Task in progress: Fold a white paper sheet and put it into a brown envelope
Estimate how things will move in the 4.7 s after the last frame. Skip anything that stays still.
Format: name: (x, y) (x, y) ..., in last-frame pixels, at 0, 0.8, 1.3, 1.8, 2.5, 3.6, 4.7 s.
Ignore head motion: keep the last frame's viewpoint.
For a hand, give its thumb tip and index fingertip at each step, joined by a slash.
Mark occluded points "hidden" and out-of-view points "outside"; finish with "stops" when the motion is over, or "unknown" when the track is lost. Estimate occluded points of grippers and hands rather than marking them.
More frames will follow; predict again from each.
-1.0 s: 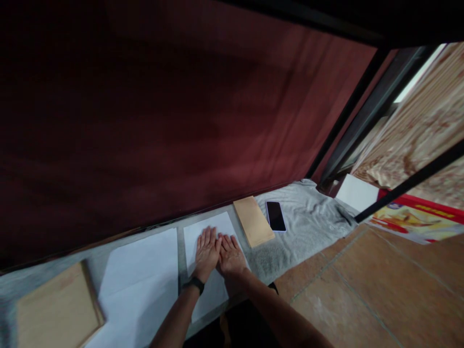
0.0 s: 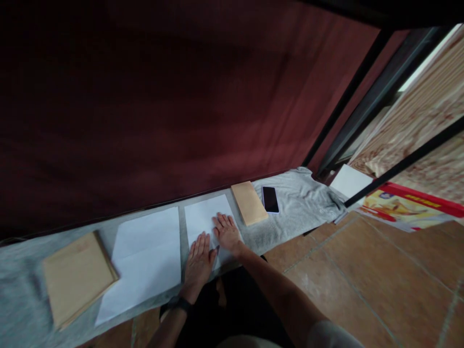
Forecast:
white paper sheet: (210, 228) (210, 228) (210, 228) (210, 228) (212, 233) (212, 245) (211, 238)
left hand: (214, 252)/(209, 237) (205, 263)/(199, 248) (215, 276)/(213, 257) (213, 279)/(206, 260) (207, 273)/(211, 257) (196, 278)/(201, 275) (192, 252)/(193, 260)
right hand: (214, 231)/(213, 220) (243, 249)/(242, 236) (237, 263)/(234, 247) (243, 261)/(241, 246) (240, 264)/(232, 249) (246, 261)/(237, 258) (237, 234)/(239, 236)

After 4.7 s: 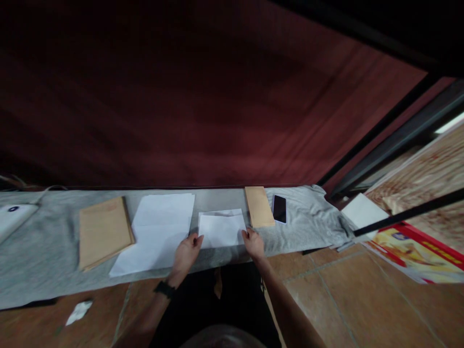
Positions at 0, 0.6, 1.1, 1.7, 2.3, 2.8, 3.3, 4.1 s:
left hand: (201, 237)/(200, 244) (200, 232)/(197, 234) (201, 230)/(197, 231) (202, 230)/(199, 229) (210, 231)/(208, 224) (221, 238)/(219, 225) (216, 240)/(213, 227) (217, 240)/(213, 226)
right hand: (244, 232)/(244, 235) (242, 226)/(245, 228) (242, 224)/(245, 222) (236, 226)/(238, 216) (223, 237)/(225, 224) (225, 236)/(224, 223) (237, 237)/(240, 225) (229, 246)/(232, 232)

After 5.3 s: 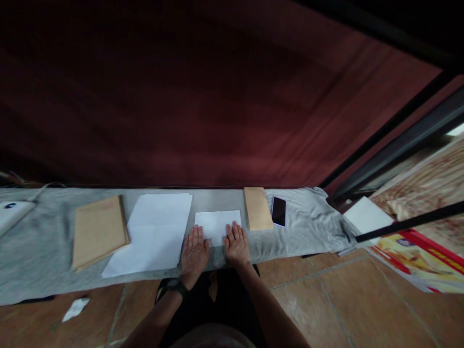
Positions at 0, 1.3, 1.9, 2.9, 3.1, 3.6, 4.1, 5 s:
left hand: (206, 242)/(200, 229) (214, 239)/(212, 225) (214, 239)/(212, 225) (215, 239)/(212, 225) (215, 239)/(212, 225) (215, 240)/(212, 225) (208, 246)/(204, 232) (210, 264)/(203, 245)
right hand: (226, 239)/(228, 226) (226, 237)/(228, 225) (225, 223)/(229, 212) (227, 226)/(232, 215) (230, 224)/(237, 214) (224, 243)/(227, 230) (231, 244)/(238, 230) (236, 249)/(244, 235)

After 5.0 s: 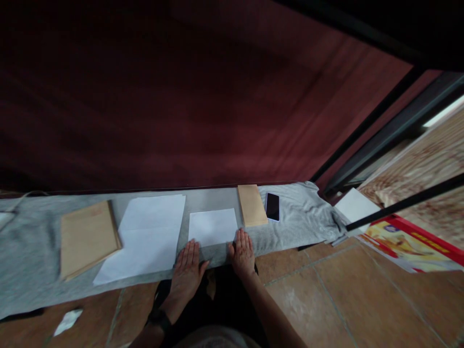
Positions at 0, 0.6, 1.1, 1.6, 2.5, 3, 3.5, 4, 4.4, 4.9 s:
left hand: (206, 262)/(198, 245) (208, 263)/(202, 246) (198, 245)/(194, 238) (202, 238)/(200, 237) (197, 241)/(194, 229) (201, 249)/(198, 234) (209, 254)/(205, 238) (204, 252)/(199, 237) (205, 252)/(199, 236) (219, 233)/(216, 220)
right hand: (231, 246)/(239, 231) (222, 253)/(225, 237) (230, 250)/(234, 236) (223, 252)/(227, 233) (231, 251)/(222, 256) (223, 249)/(224, 236) (223, 250)/(224, 236) (211, 233)/(213, 221) (224, 230)/(229, 218) (225, 232)/(231, 219)

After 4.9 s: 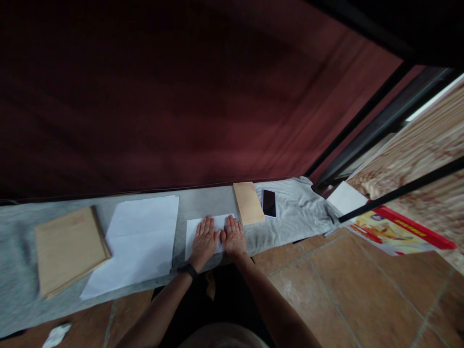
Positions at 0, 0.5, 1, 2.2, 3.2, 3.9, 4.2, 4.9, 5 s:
left hand: (217, 233)/(213, 220) (204, 237)/(197, 223) (210, 245)/(210, 230) (203, 251)/(197, 236) (206, 270)/(205, 251) (218, 248)/(216, 233) (213, 235)/(213, 222) (215, 249)/(216, 234) (217, 258)/(218, 241)
right hand: (223, 232)/(227, 219) (222, 232)/(227, 218) (217, 233)/(221, 220) (237, 244)/(237, 230) (217, 263)/(214, 248) (221, 265)/(217, 252) (221, 266)/(216, 252) (222, 264)/(218, 251) (224, 262)/(219, 249)

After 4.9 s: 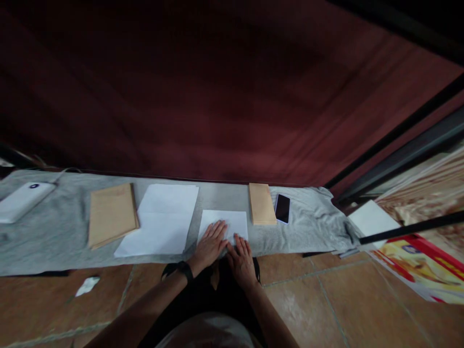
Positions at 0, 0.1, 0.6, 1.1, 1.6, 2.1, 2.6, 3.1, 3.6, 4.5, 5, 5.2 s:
left hand: (225, 241)/(227, 226) (225, 249)/(228, 233) (221, 259)/(227, 244) (223, 261)/(227, 243) (223, 260)/(227, 243) (223, 259)/(229, 243) (220, 257)/(229, 242) (221, 257)/(228, 243) (217, 258)/(216, 239) (227, 249)/(228, 231) (215, 246)/(212, 230) (211, 245)/(207, 229)
right hand: (230, 256)/(227, 243) (232, 254)/(228, 241) (224, 232)/(223, 222) (228, 221)/(232, 209) (234, 236)/(240, 223) (246, 241)/(247, 229) (248, 243)/(250, 230) (232, 253)/(232, 238) (244, 252)/(244, 238) (231, 251)/(231, 237) (240, 248)/(242, 235) (243, 248)/(244, 235)

